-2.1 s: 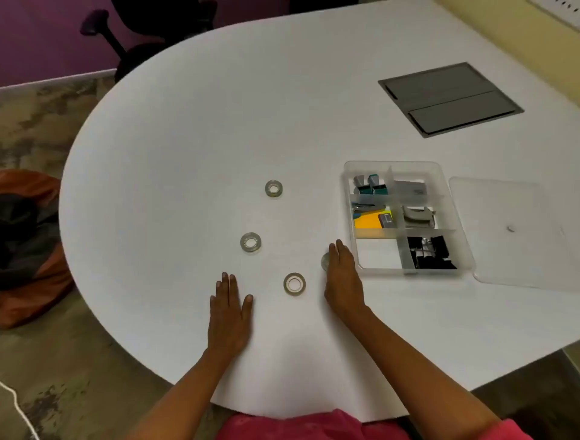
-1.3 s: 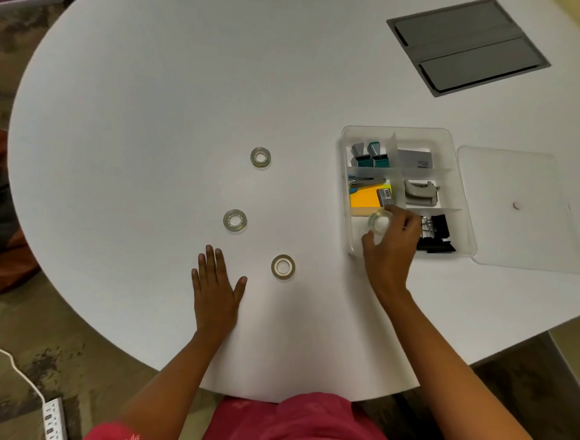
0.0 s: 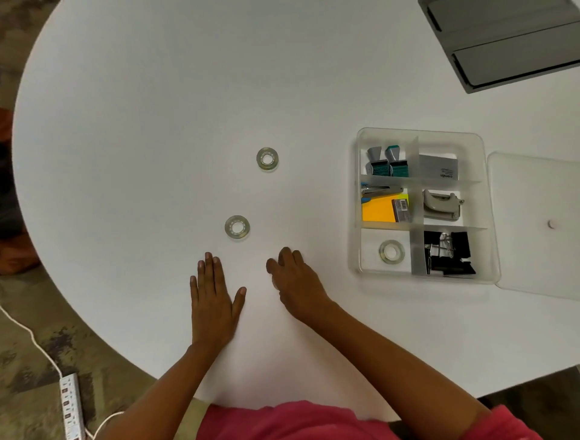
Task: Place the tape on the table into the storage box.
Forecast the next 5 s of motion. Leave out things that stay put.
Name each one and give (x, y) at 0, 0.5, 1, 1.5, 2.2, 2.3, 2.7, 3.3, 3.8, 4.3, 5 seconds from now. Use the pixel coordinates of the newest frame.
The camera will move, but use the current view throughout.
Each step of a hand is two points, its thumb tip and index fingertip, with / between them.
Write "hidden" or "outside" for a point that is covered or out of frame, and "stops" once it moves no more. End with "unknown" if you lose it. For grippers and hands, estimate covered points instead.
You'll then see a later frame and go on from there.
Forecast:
tan tape roll with white core: (332, 258) (377, 236) (371, 251) (370, 257) stops
clear tape roll: (237, 227) (237, 227) (237, 227) (237, 227) (251, 226) (274, 223) (399, 243) (382, 240) hidden hidden (387, 243)
clear tape roll: (267, 159) (267, 159) (267, 159) (267, 159) (267, 159) (267, 159) (267, 159) (267, 159) (264, 158) (272, 158) (400, 239)
right hand: (289, 288)/(274, 265) (367, 243)/(382, 219) (366, 262)/(372, 238) (280, 236)/(270, 210) (252, 238)/(240, 216) (274, 233)/(262, 206) (390, 254)/(404, 232) (396, 236)/(388, 224) (280, 168)/(264, 141) (280, 162)/(270, 144) (388, 247)/(407, 226)

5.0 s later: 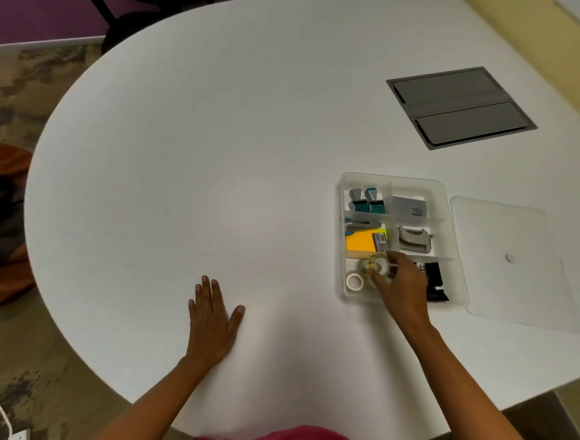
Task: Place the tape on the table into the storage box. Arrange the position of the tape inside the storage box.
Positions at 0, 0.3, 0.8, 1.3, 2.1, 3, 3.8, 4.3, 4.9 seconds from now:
clear tape roll: (379, 265) (358, 275) (358, 279) (358, 279) (364, 280) (387, 287) (387, 288) hidden hidden
left hand: (240, 304)/(211, 281) (277, 307)/(259, 280) (339, 295)/(345, 270) (350, 280)/(350, 274) (349, 284)/(349, 274) (350, 286)/(349, 274) (349, 287)/(351, 276) (350, 288)/(351, 277) (356, 293)/(356, 281)
right hand: (369, 272)/(384, 253) (359, 287)/(365, 263) (401, 288)/(395, 277) (391, 314)/(392, 299) (385, 289)/(383, 276) (400, 309)/(403, 303) (397, 303)/(388, 292) (378, 307)/(373, 299) (384, 307)/(380, 297)

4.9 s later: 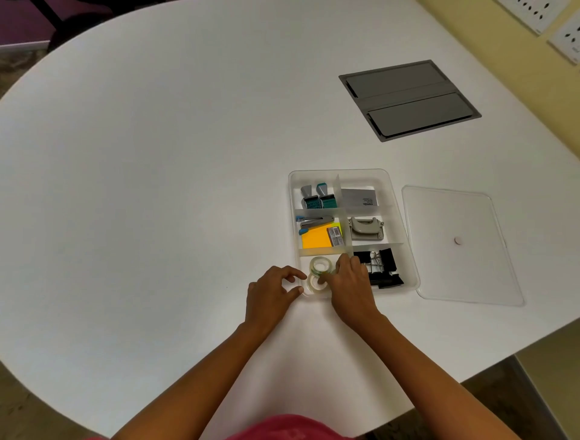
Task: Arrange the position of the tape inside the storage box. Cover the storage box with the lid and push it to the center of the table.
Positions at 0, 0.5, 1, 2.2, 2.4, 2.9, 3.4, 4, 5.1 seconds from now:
clear tape roll: (321, 266) (319, 273) (317, 280) (317, 280) (315, 281) (312, 283) (311, 283) (315, 277) (315, 277)
left hand: (306, 287)/(305, 275) (304, 285)/(304, 276) (305, 284)/(301, 275) (304, 283)/(300, 273) (304, 283)/(300, 274) (305, 284)/(301, 273) (306, 283)/(302, 274) (307, 284)/(290, 275) (290, 278)/(284, 274)
right hand: (336, 298)/(331, 289) (332, 279)/(329, 273) (328, 312)/(327, 298) (326, 287)/(323, 271) (315, 278)/(305, 260) (317, 275)/(308, 268) (318, 276)/(307, 265) (398, 262)/(393, 252) (429, 291)/(432, 293)

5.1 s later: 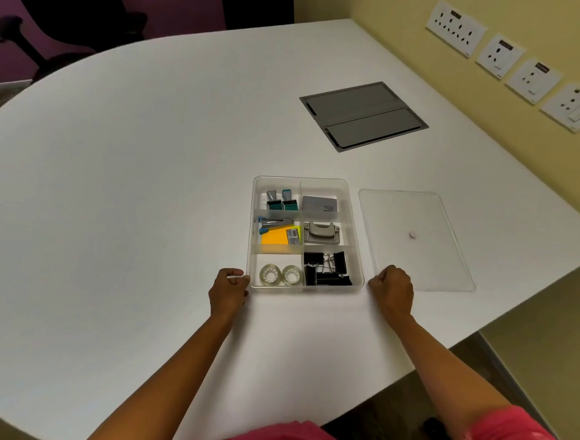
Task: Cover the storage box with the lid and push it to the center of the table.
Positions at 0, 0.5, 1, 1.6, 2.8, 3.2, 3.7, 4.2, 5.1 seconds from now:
clear plastic lid: (413, 236) (398, 200) (332, 162) (314, 221) (303, 228) (303, 229) (303, 229) (301, 234) (301, 239)
left hand: (247, 275)/(242, 272) (241, 274)/(238, 270) (261, 249)/(258, 247) (257, 257)/(250, 251) (252, 272)/(247, 279) (250, 273)/(245, 281) (252, 246)/(245, 257) (259, 172)/(252, 180) (266, 176)/(254, 183)
right hand: (381, 281)/(384, 283) (404, 254)/(399, 256) (372, 216)/(381, 233) (366, 257)/(375, 270) (355, 281)/(357, 285) (355, 282)/(358, 285) (355, 253)/(360, 258) (341, 182)/(349, 188) (335, 178)/(343, 186)

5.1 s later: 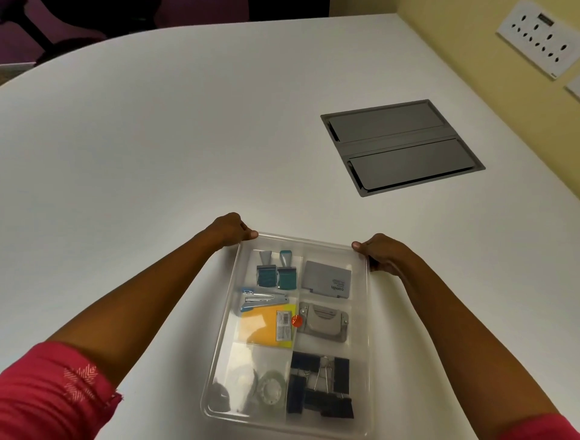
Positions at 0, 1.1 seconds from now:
left hand: (258, 234)/(244, 237) (263, 293)/(240, 256)
right hand: (351, 243)/(362, 255) (337, 300)/(364, 271)

